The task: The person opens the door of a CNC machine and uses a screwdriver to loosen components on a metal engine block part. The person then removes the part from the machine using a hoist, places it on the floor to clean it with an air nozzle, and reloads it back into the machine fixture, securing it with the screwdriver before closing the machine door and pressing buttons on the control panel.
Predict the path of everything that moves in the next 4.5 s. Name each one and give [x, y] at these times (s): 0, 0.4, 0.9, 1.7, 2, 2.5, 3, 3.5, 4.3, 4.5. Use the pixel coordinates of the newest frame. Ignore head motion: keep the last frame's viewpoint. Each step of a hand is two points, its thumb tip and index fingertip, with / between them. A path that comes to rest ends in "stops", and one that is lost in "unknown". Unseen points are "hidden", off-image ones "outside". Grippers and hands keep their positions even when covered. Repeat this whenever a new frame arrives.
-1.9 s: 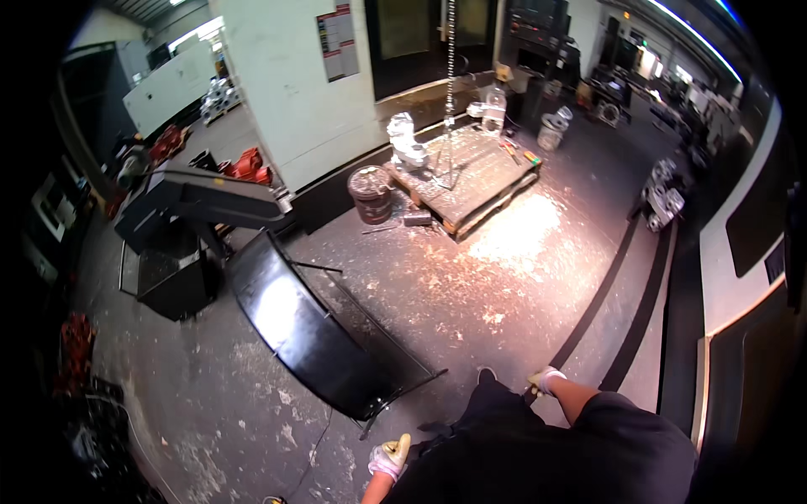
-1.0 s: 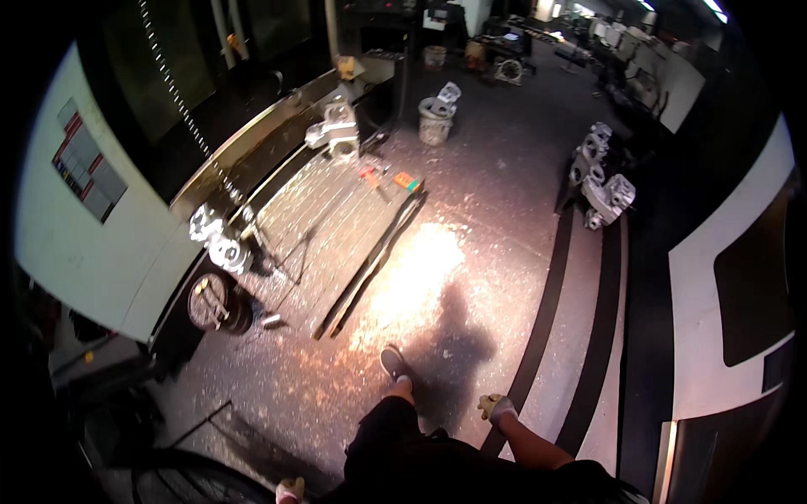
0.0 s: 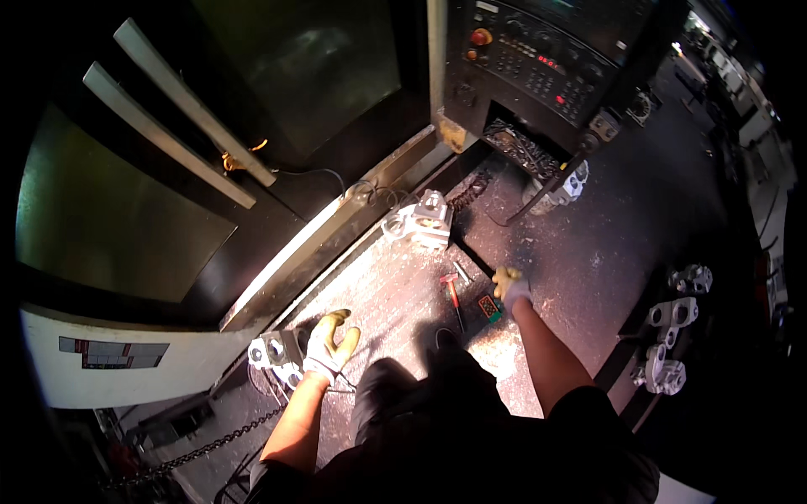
left sliding machine door with window: [116, 220] [116, 220] [118, 172] [104, 310] [95, 314] hidden hidden hidden hidden outside
right sliding machine door with window: [303, 73] [303, 73] [226, 1] [402, 6] outside stops
left hand: [354, 334]/[344, 319] [204, 198]/[185, 187] [176, 128]/[180, 133] [85, 304]/[93, 305] [111, 294]/[113, 301] [224, 249]/[224, 255] [247, 197]/[245, 197] [232, 222]/[229, 227] [249, 244]/[247, 244] [259, 247]/[257, 250]
right hand: [499, 268]/[495, 283] [248, 73]/[258, 62] [184, 59]/[184, 30] outside outside [511, 75]/[499, 82] [517, 29]/[506, 49] [499, 46]/[481, 56] [510, 82]/[495, 91] [523, 90]/[505, 98]

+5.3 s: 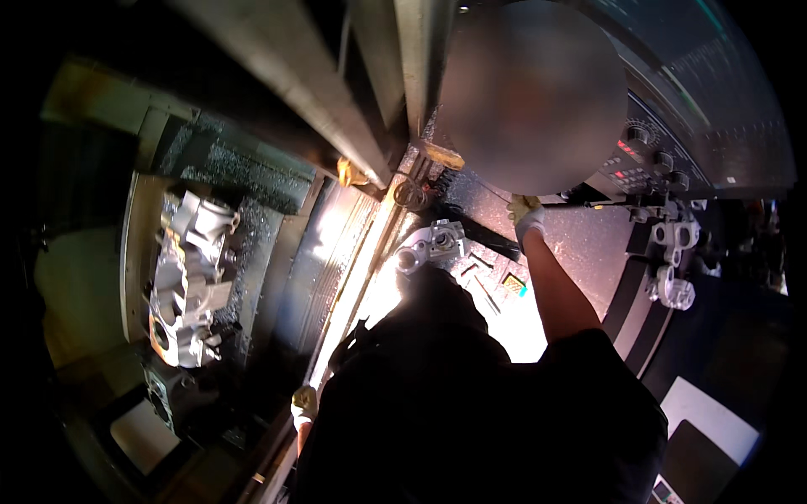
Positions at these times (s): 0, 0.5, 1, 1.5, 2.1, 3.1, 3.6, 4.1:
long steel wrench: hidden hidden hidden [289, 359] [277, 286] [236, 272] [333, 118] [341, 123]
left hand: [309, 391]/[310, 390] [297, 407]/[291, 406] [322, 408]/[315, 407] [300, 374]/[307, 376] [272, 388]/[274, 383] [302, 390]/[304, 385] [311, 379]/[313, 375] [327, 386]/[330, 383]
right hand: [521, 183]/[514, 189] [524, 177]/[524, 178] [519, 184]/[520, 180] [279, 377]/[275, 373] [283, 297]/[289, 296] [181, 345]/[180, 323] [268, 143]/[276, 121] [285, 170]/[302, 162]

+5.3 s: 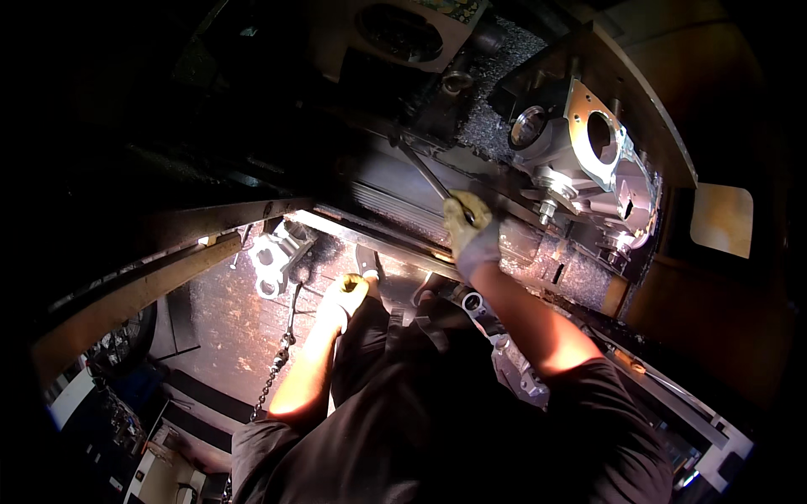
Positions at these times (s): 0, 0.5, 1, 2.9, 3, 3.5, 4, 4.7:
long steel wrench: [431, 176] [373, 146] hidden hidden hidden hidden hidden hidden
round slotted steel clamp washer: [557, 185] [557, 185] [557, 185] [361, 95] [361, 93] hidden hidden hidden
round slotted steel clamp washer: [623, 239] [623, 239] [623, 239] [443, 234] [431, 216] [379, 108] hidden hidden
left hand: [366, 283]/[363, 286] [327, 289]/[323, 288] [520, 196]/[513, 211] [372, 115]/[378, 89] [370, 111]/[379, 89] [353, 226]/[350, 218] [436, 185]/[433, 166] [538, 91]/[531, 94]
right hand: [449, 203]/[447, 198] [386, 143]/[374, 147] [603, 264]/[575, 252] [424, 254]/[452, 211] [416, 240]/[445, 193] [349, 117]/[369, 94] [459, 244]/[464, 235] [632, 214]/[619, 212]

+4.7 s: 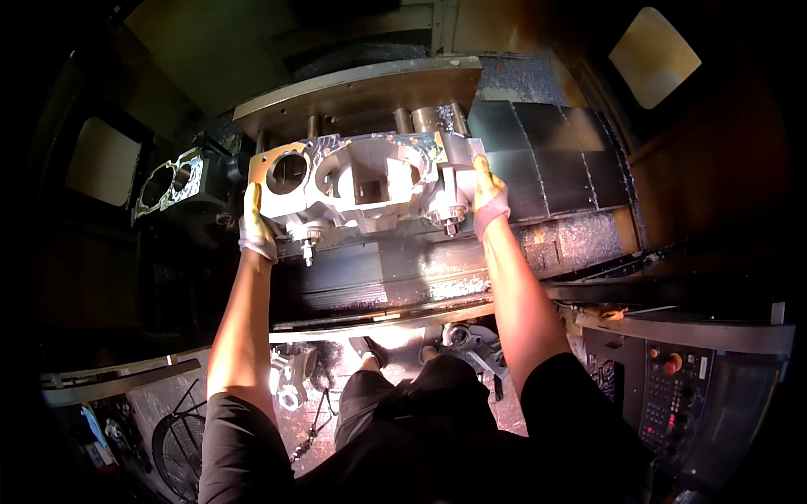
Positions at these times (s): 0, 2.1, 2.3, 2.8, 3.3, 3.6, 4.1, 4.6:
machined aluminium engine block casting: [366, 183] [386, 320] [396, 300] [427, 289] [409, 289] [403, 299] [400, 295] [394, 292]
left hand: [249, 187]/[271, 181] [318, 311]/[334, 305] [317, 300]/[340, 299] [346, 275]/[353, 288] [346, 272]/[351, 281] [341, 277]/[344, 283] [326, 290]/[329, 292] [301, 379]/[298, 376]
right hand: [472, 162]/[470, 172] [472, 308]/[477, 334] [481, 291]/[489, 290] [495, 251]/[501, 249] [473, 262]/[476, 264] [460, 263]/[459, 269] [500, 309]/[497, 311] [541, 285]/[545, 288]

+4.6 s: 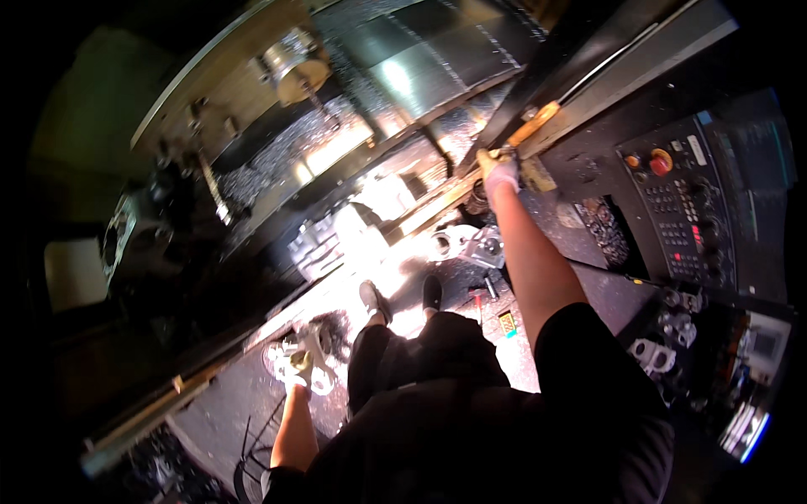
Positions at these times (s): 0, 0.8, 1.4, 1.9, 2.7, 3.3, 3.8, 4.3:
orange air blow gun with long nozzle: [533, 125] [433, 303] [427, 186] [380, 157] [318, 272] [382, 317] [423, 321] [492, 239]
left hand: [308, 353]/[305, 353] [390, 285]/[392, 281] [334, 367]/[335, 365] [390, 446]/[397, 447] [392, 452]/[399, 450] [382, 444]/[387, 441] [375, 452]/[378, 450] [395, 456]/[394, 457]
right hand: [477, 148]/[487, 151] [433, 317]/[431, 303] [431, 207]/[439, 203] [390, 170]/[399, 170] [328, 286]/[326, 272] [390, 337]/[395, 320] [435, 336]/[434, 332] [503, 250]/[499, 255]

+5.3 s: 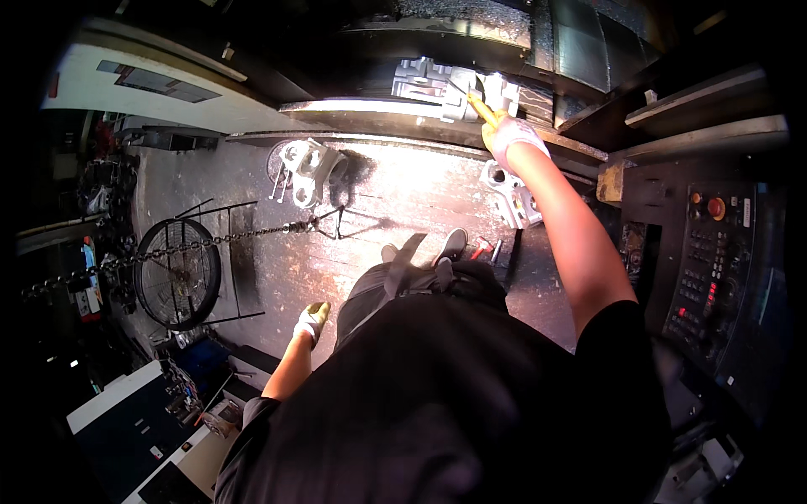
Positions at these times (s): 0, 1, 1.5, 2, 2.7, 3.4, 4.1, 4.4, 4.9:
orange air blow gun with long nozzle: [482, 110] [442, 174] [422, 132] [521, 191] [504, 162] [541, 156] [526, 69] [470, 45] [413, 52]
left hand: [329, 305]/[326, 306] [307, 295]/[310, 298] [306, 311]/[310, 314] [304, 301]/[306, 303] [299, 307]/[299, 309] [317, 310]/[316, 311] [334, 352]/[336, 355] [334, 340]/[336, 343] [334, 339]/[336, 340]
right hand: [488, 132]/[498, 125] [440, 195]/[458, 189] [418, 150]/[433, 151] [504, 201]/[506, 203] [494, 161]/[485, 166] [531, 157]/[529, 163] [522, 76]/[531, 83] [473, 58]/[482, 68] [424, 65]/[432, 65]

